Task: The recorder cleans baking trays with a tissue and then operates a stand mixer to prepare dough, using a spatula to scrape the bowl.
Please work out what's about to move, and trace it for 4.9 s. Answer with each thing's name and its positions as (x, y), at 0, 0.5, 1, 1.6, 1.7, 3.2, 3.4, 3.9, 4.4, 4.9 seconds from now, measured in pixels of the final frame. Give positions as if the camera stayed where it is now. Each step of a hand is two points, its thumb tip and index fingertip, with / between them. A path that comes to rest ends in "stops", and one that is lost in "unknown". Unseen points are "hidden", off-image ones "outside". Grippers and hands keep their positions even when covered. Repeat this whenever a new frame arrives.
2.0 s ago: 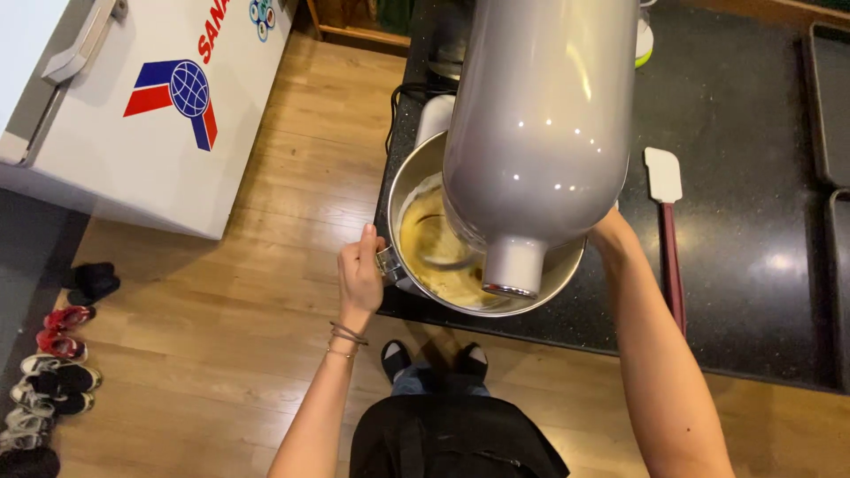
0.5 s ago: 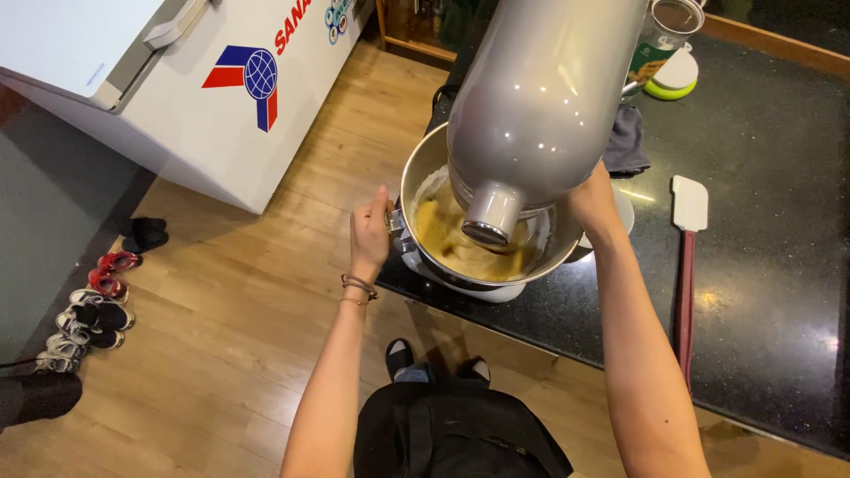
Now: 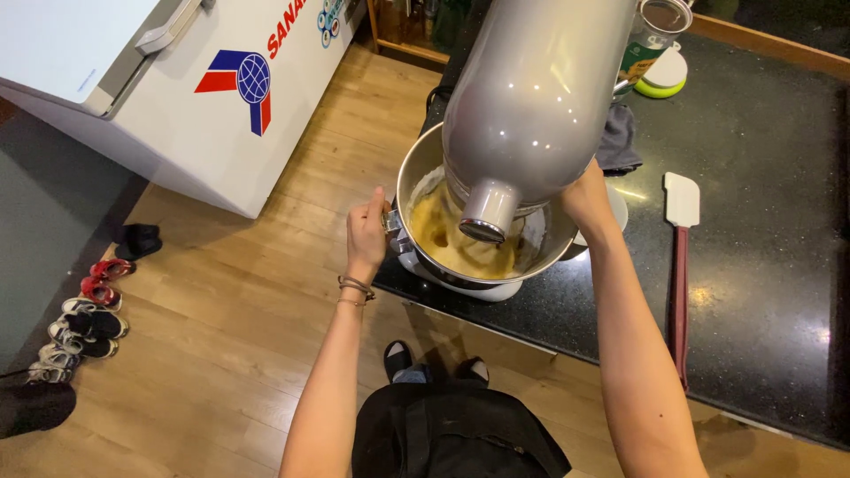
right hand: (551, 162)/(553, 143) (555, 161)/(555, 145) (555, 163)/(551, 151) (554, 163)/(554, 150) (552, 163)/(554, 148) (548, 171)/(546, 158) stops

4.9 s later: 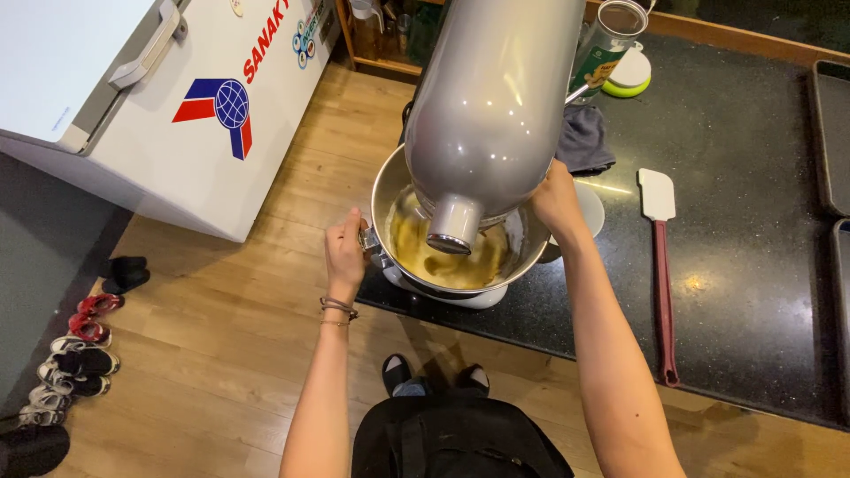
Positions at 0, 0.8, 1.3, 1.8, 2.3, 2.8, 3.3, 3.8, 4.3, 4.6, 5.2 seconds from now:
right hand: (522, 173)/(516, 161) (522, 172)/(517, 161) (522, 169)/(518, 158) (523, 169)/(516, 159) (522, 169)/(516, 158) (524, 165)/(515, 160) (532, 158)/(515, 163) (533, 156)/(520, 160) (532, 157)/(521, 161) (532, 155)/(520, 179) (532, 160)/(517, 173)

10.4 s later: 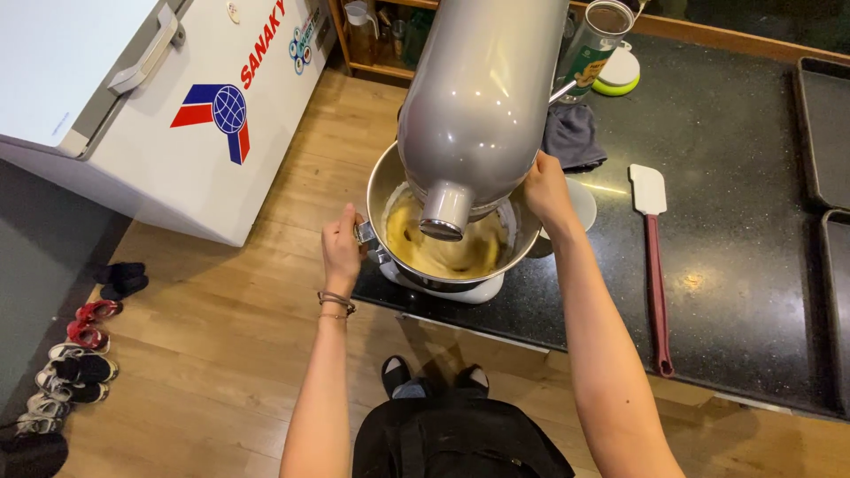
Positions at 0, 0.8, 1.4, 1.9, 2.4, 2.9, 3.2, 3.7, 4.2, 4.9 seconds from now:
silver stand mixer tilt head: (482, 93) (482, 93) (482, 93) (482, 93) (482, 93) (482, 93) (486, 80) stops
left hand: (347, 205)/(363, 238) (347, 205)/(361, 239) (346, 206)/(364, 235) (345, 209)/(363, 235) (344, 210)/(362, 236) (370, 229)/(353, 212) (462, 241)/(471, 233) (451, 242)/(467, 234) stops
right hand: (523, 154)/(509, 158) (521, 154)/(507, 156) (522, 152)/(508, 163) (525, 151)/(513, 158) (524, 152)/(513, 152) (534, 144)/(511, 155) (502, 144)/(498, 151) (503, 154)/(505, 130) (501, 155)/(507, 133) (502, 146)/(503, 134)

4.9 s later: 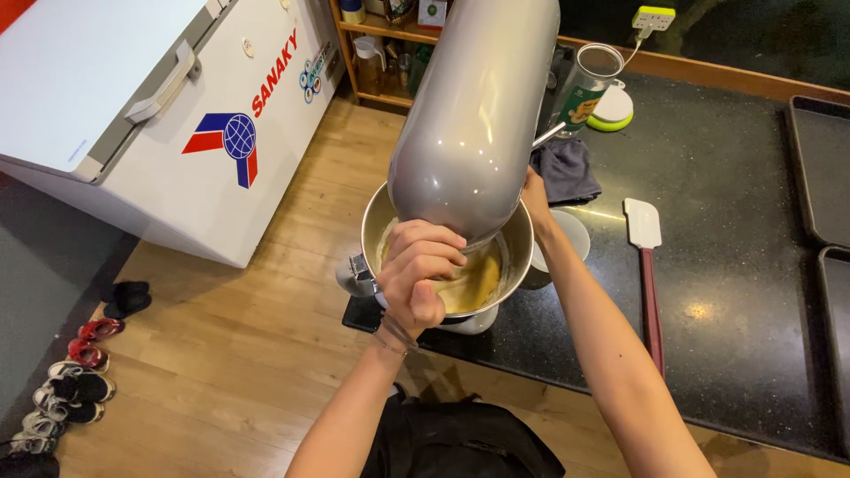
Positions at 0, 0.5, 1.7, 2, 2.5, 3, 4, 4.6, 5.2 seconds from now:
white spatula with dark red handle: (651, 295) (651, 295) (651, 295) (651, 295) (651, 295) (651, 295) (651, 295) (642, 307) (695, 339)
silver stand mixer tilt head: (474, 116) (476, 112) (477, 107) (479, 104) (479, 107) (480, 110) (476, 113) (496, 53) (497, 67)
left hand: (427, 273)/(448, 270) (425, 286)/(449, 271) (414, 280)/(448, 270) (417, 277)/(451, 271) (416, 275)/(450, 269) (414, 280)/(452, 272) (415, 282)/(451, 286) (476, 30)/(494, 100) (325, 149)/(331, 130)
right hand: (496, 177)/(498, 165) (500, 171)/(496, 162) (507, 166)/(502, 162) (509, 169)/(501, 166) (547, 216)/(534, 210) (545, 197)/(527, 190) (578, 125)/(547, 158) (635, 325)/(650, 325) (730, 423)/(699, 408)

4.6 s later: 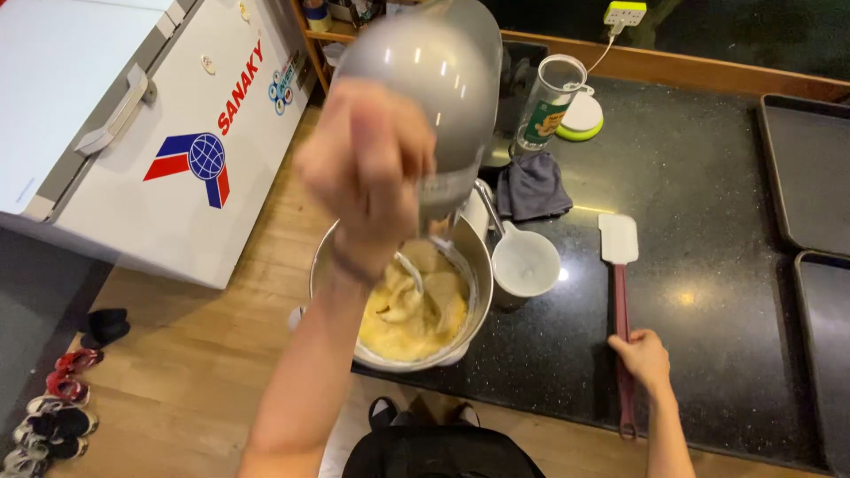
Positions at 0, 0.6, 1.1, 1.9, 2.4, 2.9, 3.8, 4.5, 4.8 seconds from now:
white spatula with dark red handle: (622, 319) (669, 362) (596, 339) (516, 272) (527, 312) (498, 208) (510, 270) (503, 287) (511, 250)
steel mixing bowl with handle: (402, 285) (402, 285) (418, 285) (424, 281) (419, 280) (418, 272) (416, 280) stops
silver stand mixer tilt head: (432, 93) (439, 111) stops
left hand: (367, 111)/(411, 169) (241, 218)/(251, 192) (307, 297)/(324, 317) (309, 298)/(323, 321) (305, 296)/(326, 315) (306, 291)/(325, 306) (302, 299)/(324, 318) (280, 303)/(319, 324) (286, 304)/(321, 321)
right hand: (616, 338)/(631, 337) (708, 454)/(677, 436) (668, 399)/(675, 375) (499, 259)/(489, 227) (498, 275)/(487, 239) (482, 237)/(478, 228) (484, 284)/(476, 257) (475, 288)/(481, 288) (482, 275)/(492, 275)

